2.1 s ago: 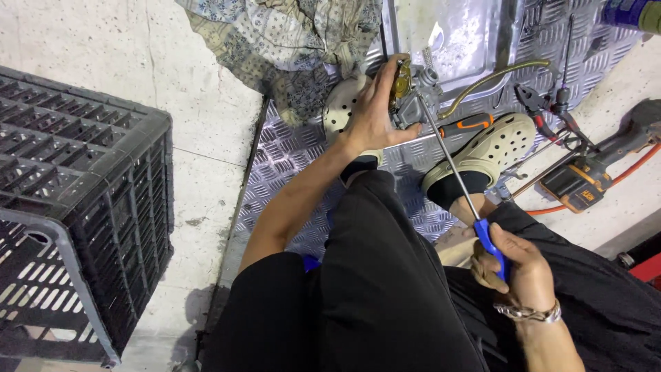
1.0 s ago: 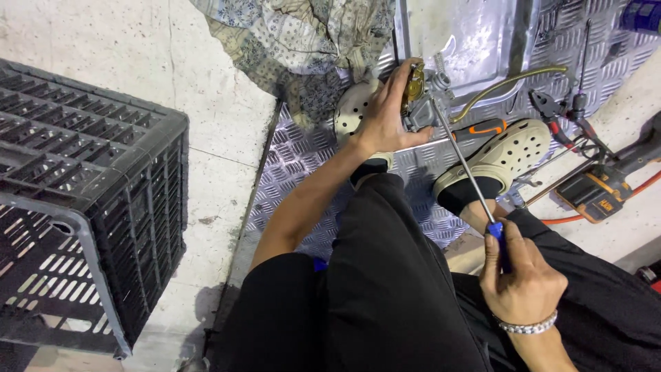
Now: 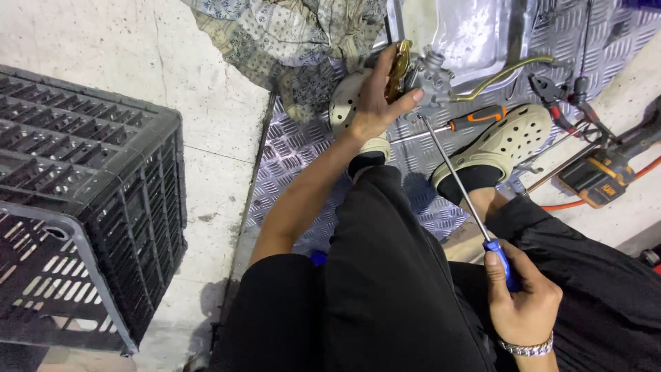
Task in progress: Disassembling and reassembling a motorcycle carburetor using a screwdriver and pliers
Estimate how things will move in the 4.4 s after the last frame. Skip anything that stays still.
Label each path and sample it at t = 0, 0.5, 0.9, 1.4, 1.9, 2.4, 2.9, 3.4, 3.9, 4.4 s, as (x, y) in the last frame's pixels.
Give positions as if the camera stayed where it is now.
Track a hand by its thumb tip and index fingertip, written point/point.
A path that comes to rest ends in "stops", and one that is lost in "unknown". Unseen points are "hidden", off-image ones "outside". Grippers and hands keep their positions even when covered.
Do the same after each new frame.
grey metal carburetor with hose: (422, 80) (425, 74) (424, 77) (425, 80) (423, 81) (419, 81) (417, 82) (412, 82) (396, 78) (383, 80)
long blue-handled screwdriver: (471, 206) (468, 207) (467, 203) (469, 201) (460, 199) (454, 204) (450, 204) (444, 204) (432, 199) (423, 214)
left hand: (422, 97)/(401, 42) (422, 104)/(413, 40) (421, 108)/(406, 41) (422, 114)/(404, 40) (424, 113)/(405, 43) (422, 95)/(409, 49) (413, 97)/(406, 55) (406, 87)/(398, 49) (380, 83)/(380, 52) (363, 83)/(368, 57)
right hand: (490, 255)/(501, 244) (488, 257)/(500, 245) (488, 251)/(499, 240) (492, 246)/(511, 235) (474, 254)/(491, 242) (467, 255)/(484, 239) (475, 252)/(469, 254) (453, 254)/(468, 245) (447, 258)/(447, 255) (426, 265)/(426, 242)

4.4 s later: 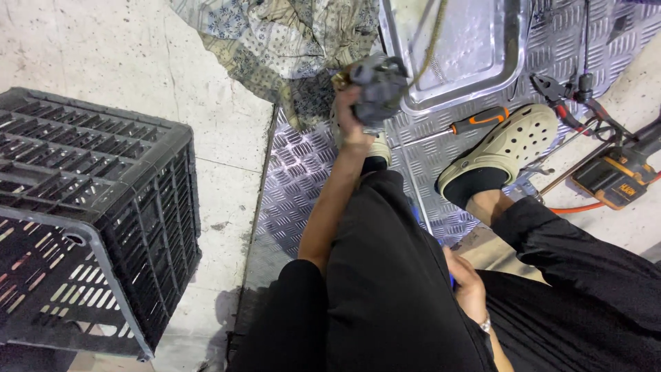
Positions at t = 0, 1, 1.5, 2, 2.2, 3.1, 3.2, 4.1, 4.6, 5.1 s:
grey metal carburetor with hose: (378, 88) (387, 97) (386, 97) (391, 99) (391, 98) (391, 99) (391, 99) (395, 100) stops
long blue-handled screwdriver: (426, 217) (409, 193) (408, 194) (446, 194) (445, 188) (433, 184) (433, 184) (453, 183) (449, 195) (454, 194)
left hand: (359, 92)/(363, 67) (372, 92)/(376, 70) (370, 93)/(373, 73) (374, 101)/(374, 77) (380, 103)/(377, 76) (382, 104)/(380, 77) (383, 104)/(380, 77) (392, 108)/(390, 76) stops
right hand: (430, 268)/(429, 245) (424, 303)/(428, 280) (422, 262)/(421, 239) (458, 255)/(467, 243) (458, 246)/(468, 236) (444, 246)/(450, 230) (444, 246)/(448, 231) (474, 242)/(474, 245) (475, 243)/(463, 248) (476, 246)/(463, 245)

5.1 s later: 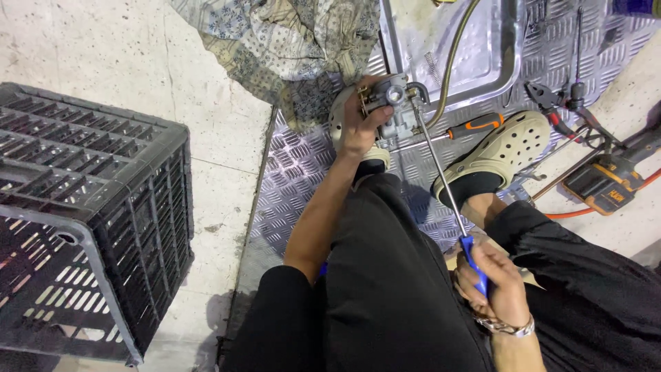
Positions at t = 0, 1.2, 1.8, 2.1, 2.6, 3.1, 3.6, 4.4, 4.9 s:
grey metal carburetor with hose: (396, 105) (399, 99) (533, 94) (549, 94) (543, 93) (509, 96) (522, 93) (521, 100) (526, 111)
long blue-handled screwdriver: (451, 198) (571, 228) (592, 31) (640, 4) outside stops
black rubber diaphragm slide: outside outside outside outside outside outside outside (452, 32) (498, 88)
left hand: (390, 114)/(388, 81) (390, 111)/(387, 78) (533, 144)/(560, 57) (548, 116)/(580, 56) (479, 46)/(495, 3) outside outside (464, 45)/(458, 6) (524, 114)/(515, 52)
right hand: (472, 251)/(459, 249) (574, 255)/(569, 242) (560, 84)/(585, 71) (577, 65)/(612, 47) (589, 79)/(545, 61) (545, 83)/(509, 73) (563, 79)/(520, 75) (564, 86)/(522, 85) (579, 89)/(533, 72)

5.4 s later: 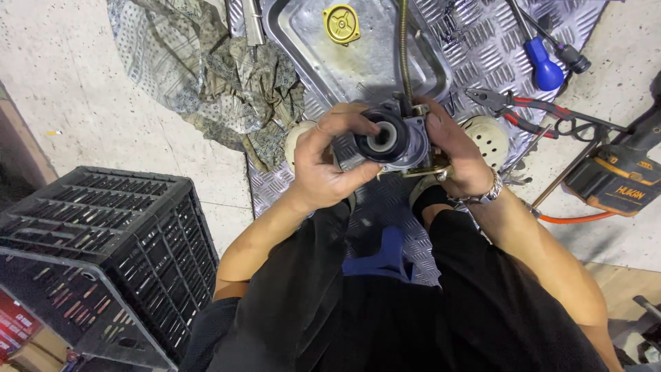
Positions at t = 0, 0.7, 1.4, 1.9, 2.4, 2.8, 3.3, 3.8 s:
black rubber diaphragm slide: (381, 137) (412, 145) (422, 136) (421, 142) (429, 137) (421, 130) (407, 123) (419, 129)
left hand: (385, 164)/(367, 129) (395, 173)/(389, 144) (397, 163)/(394, 146) (397, 156)/(390, 148) (393, 151)/(388, 144) (385, 150)/(378, 141) (383, 136)/(366, 115) (382, 149)/(373, 124)
right hand: (437, 120)/(416, 97) (434, 123)/(418, 94) (425, 122)/(421, 87) (422, 121)/(421, 87) (421, 122)/(422, 90) (418, 126)/(424, 94) (410, 127)/(422, 91) (412, 128)/(421, 91)

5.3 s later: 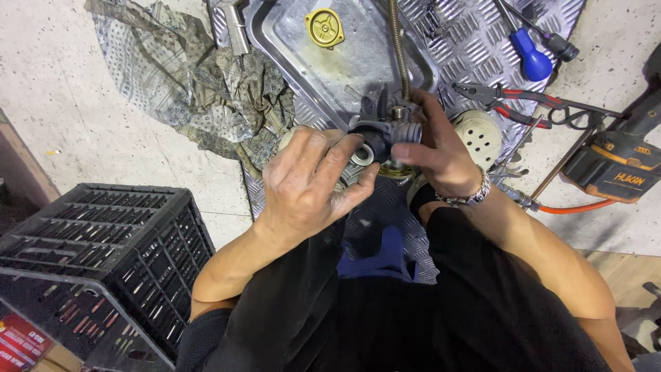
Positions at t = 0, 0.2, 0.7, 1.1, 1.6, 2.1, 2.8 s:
black rubber diaphragm slide: (368, 149) (371, 150) (368, 152) (368, 153) (379, 152) (381, 151) (394, 135)
left hand: (371, 157)/(361, 140) (372, 160)/(362, 146) (370, 164)/(360, 147) (370, 162)/(360, 147) (380, 181)/(350, 127) (389, 175)/(365, 125) (374, 147)/(363, 119)
right hand: (389, 153)/(399, 91) (388, 165)/(399, 91) (387, 173)/(399, 94) (389, 171)/(402, 95) (404, 170)/(401, 98) (408, 163)/(400, 100) (424, 149)/(394, 121)

